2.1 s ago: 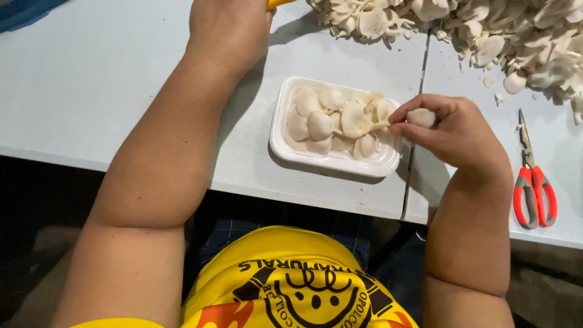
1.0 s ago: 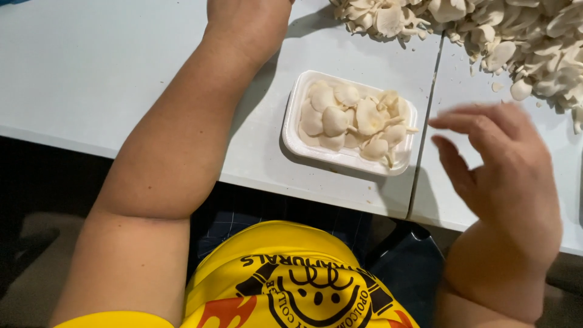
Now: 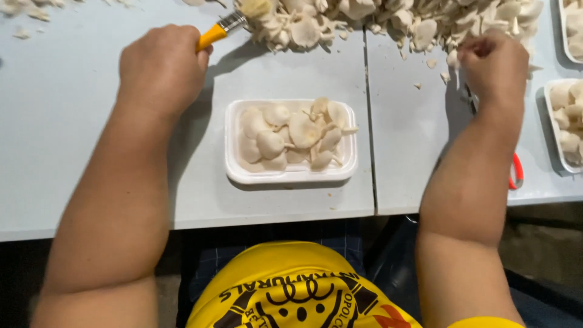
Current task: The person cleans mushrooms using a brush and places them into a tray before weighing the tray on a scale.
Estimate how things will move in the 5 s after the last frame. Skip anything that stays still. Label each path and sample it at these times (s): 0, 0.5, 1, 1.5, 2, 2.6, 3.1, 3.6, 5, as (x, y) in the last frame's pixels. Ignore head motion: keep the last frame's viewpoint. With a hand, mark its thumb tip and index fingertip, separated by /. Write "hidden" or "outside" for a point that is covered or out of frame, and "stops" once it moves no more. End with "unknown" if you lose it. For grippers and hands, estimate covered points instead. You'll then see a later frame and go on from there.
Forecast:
yellow-handled brush: (221, 30) (224, 31) (240, 38) (273, 57) (273, 63) (282, 46) (285, 42) (239, 32) (208, 8)
round-capped oyster mushroom: (455, 59) (450, 57) (392, 25) (343, 30) (342, 36) (330, 58) (328, 59) (257, 140) (256, 135)
left hand: (201, 50)/(191, 60) (203, 52)/(192, 65) (220, 58)/(207, 67) (249, 74)/(239, 80) (253, 81)/(240, 87) (259, 68)/(253, 77) (252, 59)/(251, 69) (201, 47)/(199, 49) (188, 34)/(184, 45)
right hand: (459, 55)/(462, 53) (460, 59)/(457, 51) (406, 35)/(406, 15) (354, 37)/(356, 27) (347, 57)/(349, 41) (346, 62)/(344, 62) (347, 63)/(348, 60) (271, 134)/(261, 130) unknown

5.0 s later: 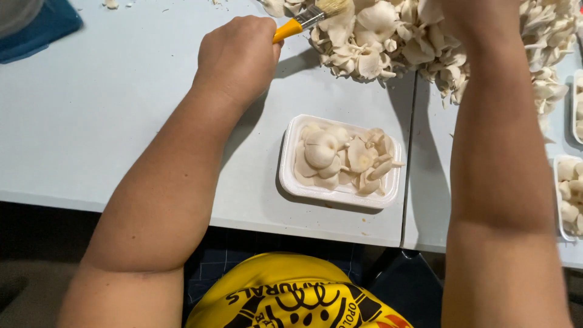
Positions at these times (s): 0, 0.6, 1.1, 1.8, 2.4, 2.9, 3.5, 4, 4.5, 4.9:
yellow-handled brush: (299, 24) (316, 45) (315, 56) (315, 65) (341, 78) (326, 82) (312, 66) (310, 65) (326, 75) (323, 73)
yellowish oyster mushroom: hidden (388, 93) (388, 92) (384, 85) (379, 88) (389, 81) (342, 160) stops
thin-stemmed oyster mushroom: hidden (377, 93) (377, 92) (377, 92) (377, 92) (377, 92) (377, 92) (377, 92) (384, 92) (397, 91)
left hand: (274, 42)/(264, 50) (292, 61)/(280, 65) (297, 70)/(278, 78) (301, 77)/(280, 87) (316, 86)/(301, 91) (283, 88)/(289, 93) (259, 84)/(268, 89) (278, 78)/(271, 84) (297, 87)/(287, 91) (295, 84)/(284, 89)

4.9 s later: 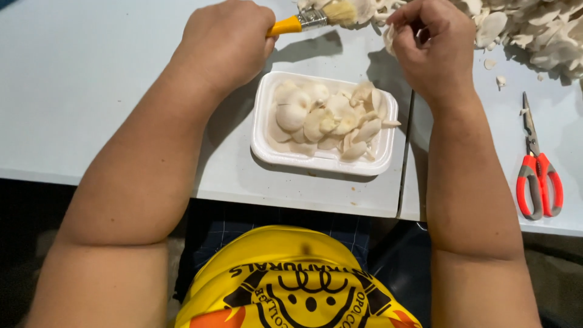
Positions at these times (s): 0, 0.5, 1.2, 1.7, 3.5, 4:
yellow-handled brush: (299, 23) (299, 21) (300, 22) (319, 35) (279, 10) (285, 8)
thin-stemmed oyster mushroom: (391, 38) (382, 47) (385, 61) (373, 53) (327, 97) (331, 96)
left hand: (267, 40)/(256, 47) (266, 38)/(252, 47) (269, 38)/(255, 44) (285, 48)/(274, 53) (225, 22)/(235, 16) (232, 22)/(238, 20)
right hand: (410, 32)/(394, 28) (397, 29)/(393, 29) (405, 44)/(402, 28) (391, 51)/(395, 45) (345, 111)/(337, 105) (429, 15)/(423, 14)

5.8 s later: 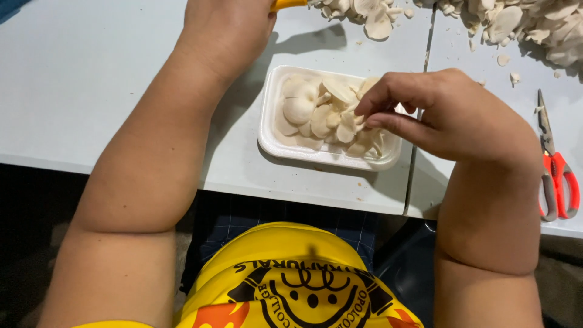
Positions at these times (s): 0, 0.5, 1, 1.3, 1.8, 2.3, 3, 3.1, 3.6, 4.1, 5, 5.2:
yellow-handled brush: hidden hidden hidden (312, 12) (317, 15) (324, 25) outside outside outside (304, 2) (303, 10) (294, 5)
oval-capped oyster mushroom: hidden hidden hidden (393, 8) outside outside (386, 18) (379, 18) (357, 75) (344, 125) stops
right hand: (372, 124)/(362, 116) (353, 123)/(358, 119) (432, 26)/(421, 30) (396, 21)/outside (430, 1)/outside (413, 16)/(409, 11) (423, 22)/(413, 18) (417, 22)/(407, 15) (394, 78)/(390, 73) (388, 119)/(370, 106) (400, 10)/outside (398, 14)/(394, 6)

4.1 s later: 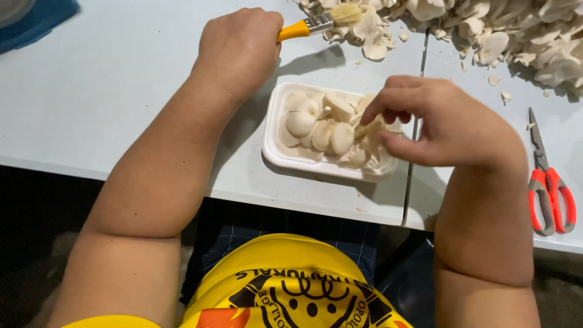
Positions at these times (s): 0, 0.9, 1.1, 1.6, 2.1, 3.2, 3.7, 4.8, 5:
yellow-handled brush: (306, 27) (305, 35) (297, 30) (323, 40) (311, 24) (293, 16) (284, 8) (306, 26) (325, 51)
fan-shaped oyster mushroom: (375, 47) (375, 47) (377, 44) (379, 39) (393, 34) (358, 126) stops
round white oyster mushroom: hidden hidden hidden hidden hidden hidden hidden (400, 28) (386, 35)
left hand: (263, 42)/(266, 47) (268, 49)/(264, 53) (262, 44)/(259, 47) (281, 53)/(285, 55) (267, 42)/(274, 41) (250, 29)/(248, 28) (245, 25)/(245, 28) (289, 45)/(272, 44) (300, 62)/(279, 64)
right hand: (383, 132)/(366, 120) (394, 35)/(390, 14) (392, 38)/(388, 31) (393, 33)/(396, 29) (407, 33)/(413, 31) (390, 52)/(393, 50) (360, 4)/outside (415, 27)/(409, 21) (402, 35)/(398, 28)

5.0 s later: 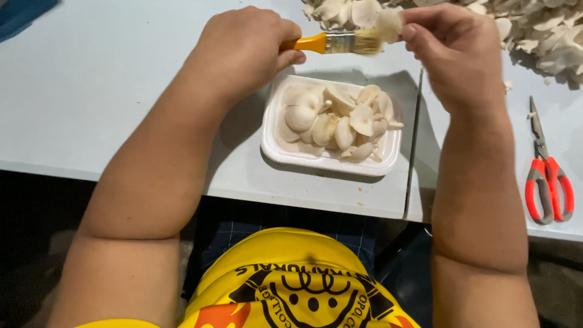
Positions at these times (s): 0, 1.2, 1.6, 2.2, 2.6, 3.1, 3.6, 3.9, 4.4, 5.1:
yellow-handled brush: (325, 43) (294, 29) (289, 23) (294, 23) (297, 30) (301, 35) (303, 38) (304, 37) (326, 38) (301, 24)
round white oyster mushroom: (389, 26) (330, 119) stops
small cream oyster mushroom: hidden hidden hidden outside (403, 37) (410, 24) (410, 17) (413, 26) (382, 37) (399, 46)
left hand: (299, 55)/(277, 57) (275, 41)/(249, 48) (272, 37)/(249, 43) (277, 37)/(255, 45) (279, 43)/(254, 54) (281, 49)/(256, 58) (284, 51)/(260, 60) (285, 50)/(262, 58) (307, 54)/(283, 61) (284, 43)/(266, 48)
right hand: (405, 25)/(402, 17) (456, 14)/(448, 13) outside outside (419, 39)/(422, 32) (426, 32)/(426, 26) (423, 26)/(427, 15) (431, 31)/(427, 24) (388, 50)/(398, 39) (410, 58)/(426, 46)

